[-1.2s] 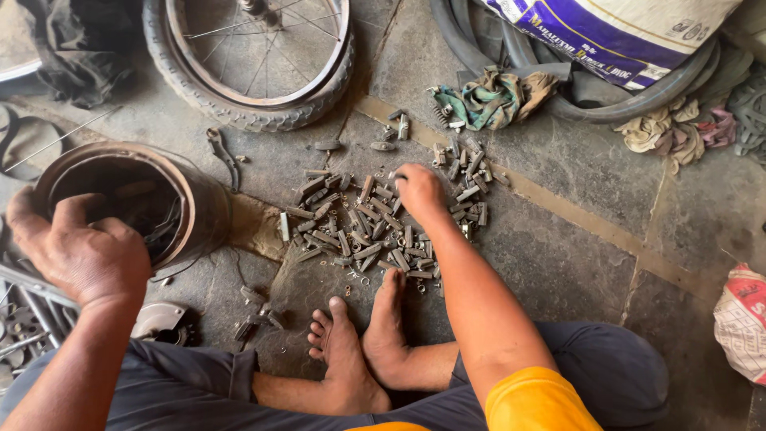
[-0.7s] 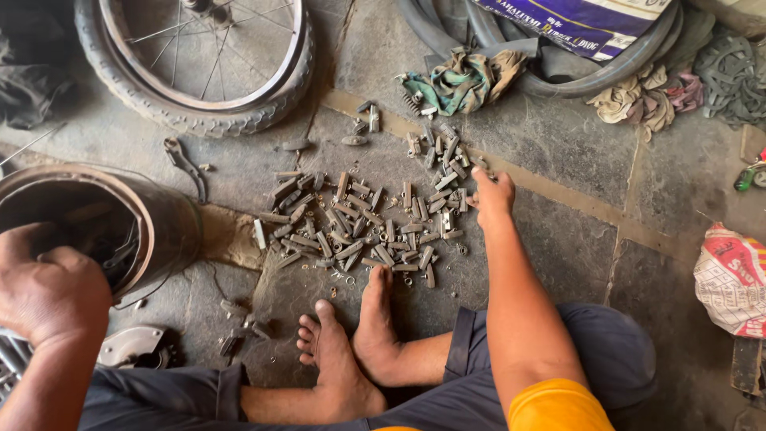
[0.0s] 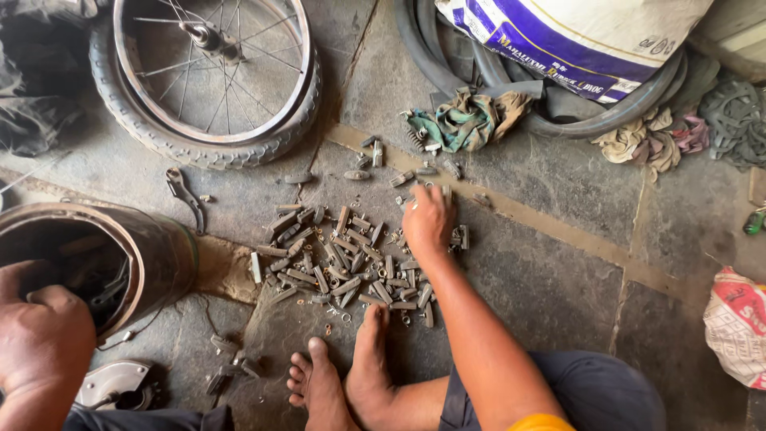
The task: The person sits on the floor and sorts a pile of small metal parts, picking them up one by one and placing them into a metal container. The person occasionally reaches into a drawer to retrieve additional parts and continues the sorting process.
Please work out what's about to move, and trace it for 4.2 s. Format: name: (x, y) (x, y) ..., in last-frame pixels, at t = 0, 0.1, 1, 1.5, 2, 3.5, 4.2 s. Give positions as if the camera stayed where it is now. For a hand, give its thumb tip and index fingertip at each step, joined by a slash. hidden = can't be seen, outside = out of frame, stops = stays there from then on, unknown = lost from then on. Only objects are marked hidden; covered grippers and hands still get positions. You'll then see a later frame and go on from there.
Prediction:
small metal coil spring: (415, 138) (415, 138) (434, 115) (442, 103) (443, 160) hidden hidden
left hand: (45, 289)/(47, 275) (47, 289)/(51, 277) (62, 297)/(70, 279) (68, 291)/(78, 271) (66, 294)/(75, 273) (78, 289)/(82, 273) (77, 289)/(83, 268)
right hand: (415, 203)/(415, 187) (422, 181)/(424, 160) (445, 121)/(442, 112) (445, 108)/(452, 106) (454, 155)/(447, 150) (415, 170)/(417, 154) (423, 200)/(435, 192)

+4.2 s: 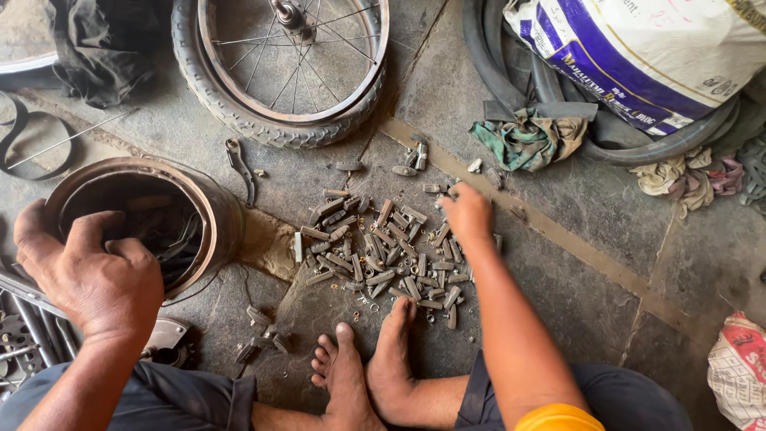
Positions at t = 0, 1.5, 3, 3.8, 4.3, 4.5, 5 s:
left hand: (114, 261)/(121, 241) (118, 253)/(120, 233) (95, 250)/(81, 210) (111, 244)/(117, 226) stops
right hand: (442, 203)/(453, 197) (425, 230)/(417, 210) (415, 224)/(420, 213) (415, 265)/(412, 252) (431, 261)/(431, 252) (424, 262)/(426, 254) (464, 257)/(458, 254)

